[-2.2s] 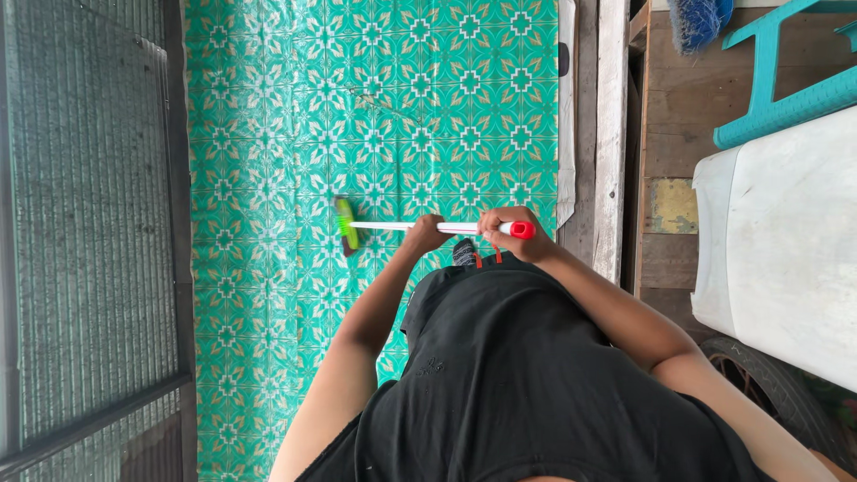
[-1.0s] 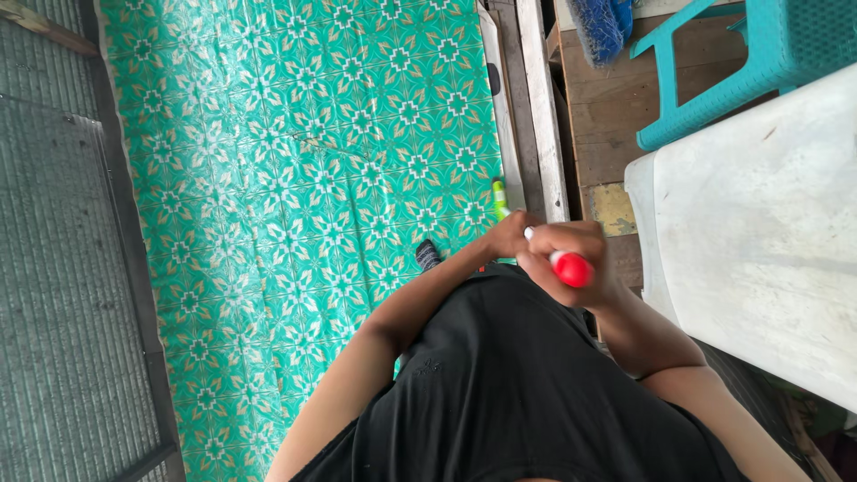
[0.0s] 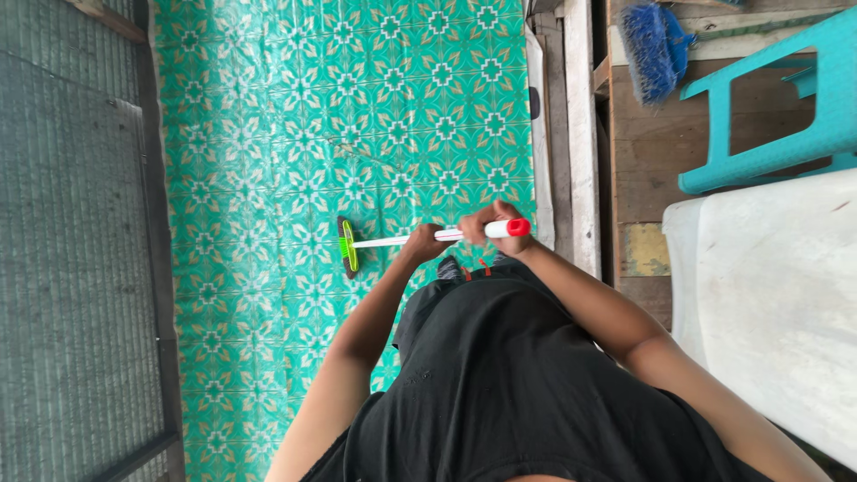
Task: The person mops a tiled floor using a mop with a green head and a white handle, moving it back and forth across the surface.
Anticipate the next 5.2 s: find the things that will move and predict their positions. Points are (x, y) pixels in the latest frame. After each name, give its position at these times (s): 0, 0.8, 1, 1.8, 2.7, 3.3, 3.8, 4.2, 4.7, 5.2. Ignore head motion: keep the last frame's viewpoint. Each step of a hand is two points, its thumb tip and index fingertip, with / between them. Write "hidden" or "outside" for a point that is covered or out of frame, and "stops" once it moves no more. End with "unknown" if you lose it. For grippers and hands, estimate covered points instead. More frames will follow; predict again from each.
mop with green head and white handle: (445, 236) (581, 201) (581, 212) (429, 190) (573, 158) (591, 129) (456, 110) (425, 115) (527, 78) (595, 58)
left hand: (453, 241)/(445, 237) (586, 224)/(589, 219) (580, 234)/(589, 223) (435, 204)/(428, 203) (569, 187)/(566, 179) (582, 168)/(584, 157) (462, 141)/(450, 144) (437, 148)/(425, 148) (529, 124)/(521, 122) (586, 121)/(593, 111)
right hand: (500, 198)/(483, 244) (664, 169)/(621, 219) (622, 178)/(593, 219) (506, 139)/(486, 187) (688, 87)/(641, 157) (712, 53)/(647, 127) (586, 22)/(527, 84) (497, 30)/(473, 91) outside/(582, 42) outside/(638, 22)

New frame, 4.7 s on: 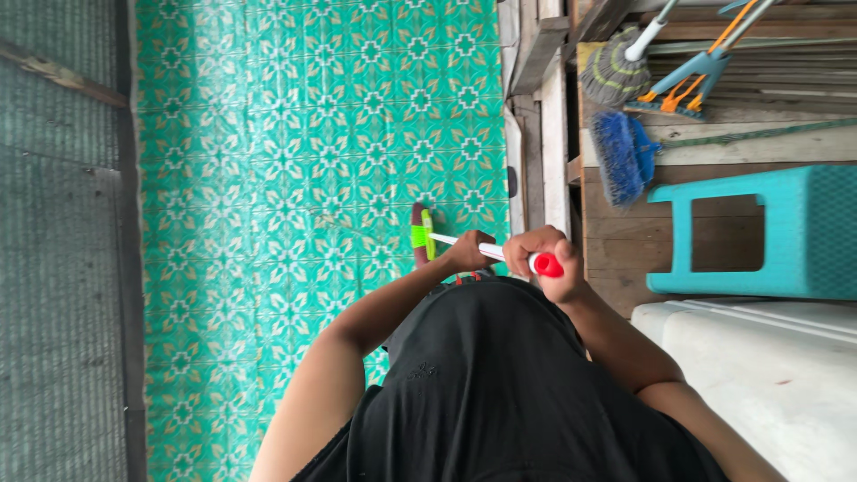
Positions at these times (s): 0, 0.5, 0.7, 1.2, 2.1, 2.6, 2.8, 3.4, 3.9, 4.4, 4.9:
mop with green head and white handle: (490, 250) (554, 243) (549, 237) (449, 212) (473, 187) (557, 167) (559, 166) (428, 144) (410, 143) (504, 112) (542, 86)
left hand: (499, 259)/(491, 253) (553, 262)/(560, 249) (548, 259)/(555, 247) (461, 224)/(451, 226) (487, 204)/(480, 204) (566, 195)/(567, 188) (564, 197)/(568, 190) (442, 171)/(429, 172) (428, 167)/(419, 166) (518, 146)/(514, 145) (552, 132)/(555, 127)
right hand: (569, 245)/(532, 274) (612, 257)/(581, 277) (603, 257)/(570, 272) (491, 237)/(504, 227) (494, 169)/(502, 181) (566, 145)/(574, 161) (567, 149)/(576, 159) (467, 110)/(476, 123) (431, 111)/(441, 122) (518, 67)/(522, 82) (533, 29)/(545, 46)

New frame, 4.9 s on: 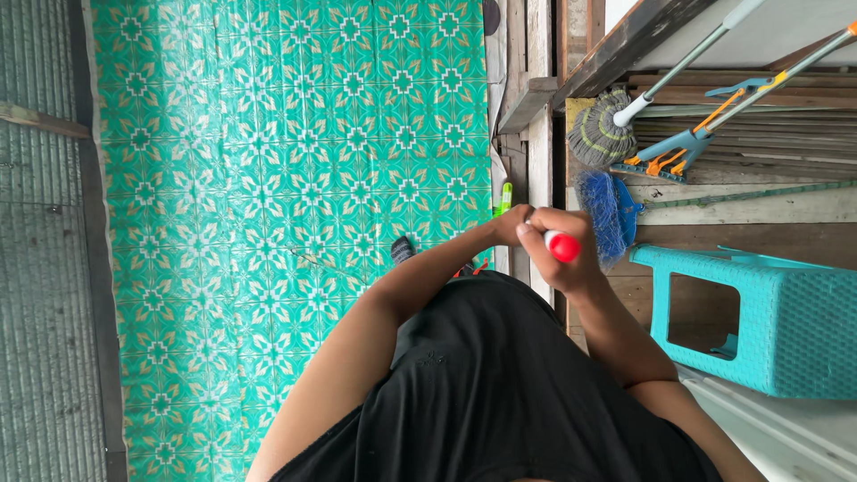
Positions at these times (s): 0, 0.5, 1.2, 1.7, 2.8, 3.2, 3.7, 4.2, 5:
mop with green head and white handle: (530, 225) (432, 206) (393, 190) (487, 183) (387, 136) (382, 133) (485, 99) (477, 105) (342, 91)
left hand: (539, 239)/(542, 231) (448, 215)/(436, 214) (414, 203)/(406, 195) (502, 202)/(501, 195) (404, 158)/(389, 159) (397, 155)/(389, 151) (494, 129)/(498, 123) (493, 124)/(497, 119) (362, 119)/(351, 120)
right hand: (523, 231)/(535, 245) (470, 198)/(478, 211) (413, 183)/(420, 192) (487, 170)/(498, 184) (427, 114)/(438, 125) (392, 112)/(399, 117) (454, 56)/(474, 67) (436, 55)/(460, 56) (360, 57)/(369, 62)

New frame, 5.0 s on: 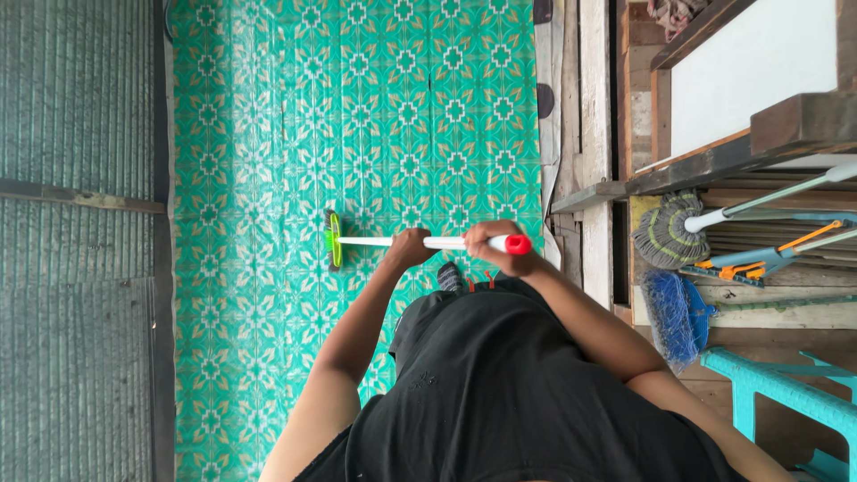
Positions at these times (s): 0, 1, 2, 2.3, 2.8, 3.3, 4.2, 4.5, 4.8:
mop with green head and white handle: (435, 242) (538, 197) (421, 183) (464, 163) (559, 125) (592, 107) (435, 139) (493, 113) (552, 103)
left hand: (441, 246)/(429, 245) (572, 211)/(570, 204) (431, 195)/(416, 195) (475, 184)/(468, 179) (574, 145)/(572, 140) (587, 143)/(580, 140) (443, 162)/(434, 154) (501, 146)/(496, 140) (572, 135)/(568, 129)
right hand: (476, 249)/(483, 253) (523, 182)/(543, 187) (461, 164)/(472, 172) (486, 139)/(490, 145) (551, 92)/(572, 104) (618, 72)/(632, 80) (469, 125)/(477, 127) (524, 73)/(529, 82) (539, 46)/(552, 56)

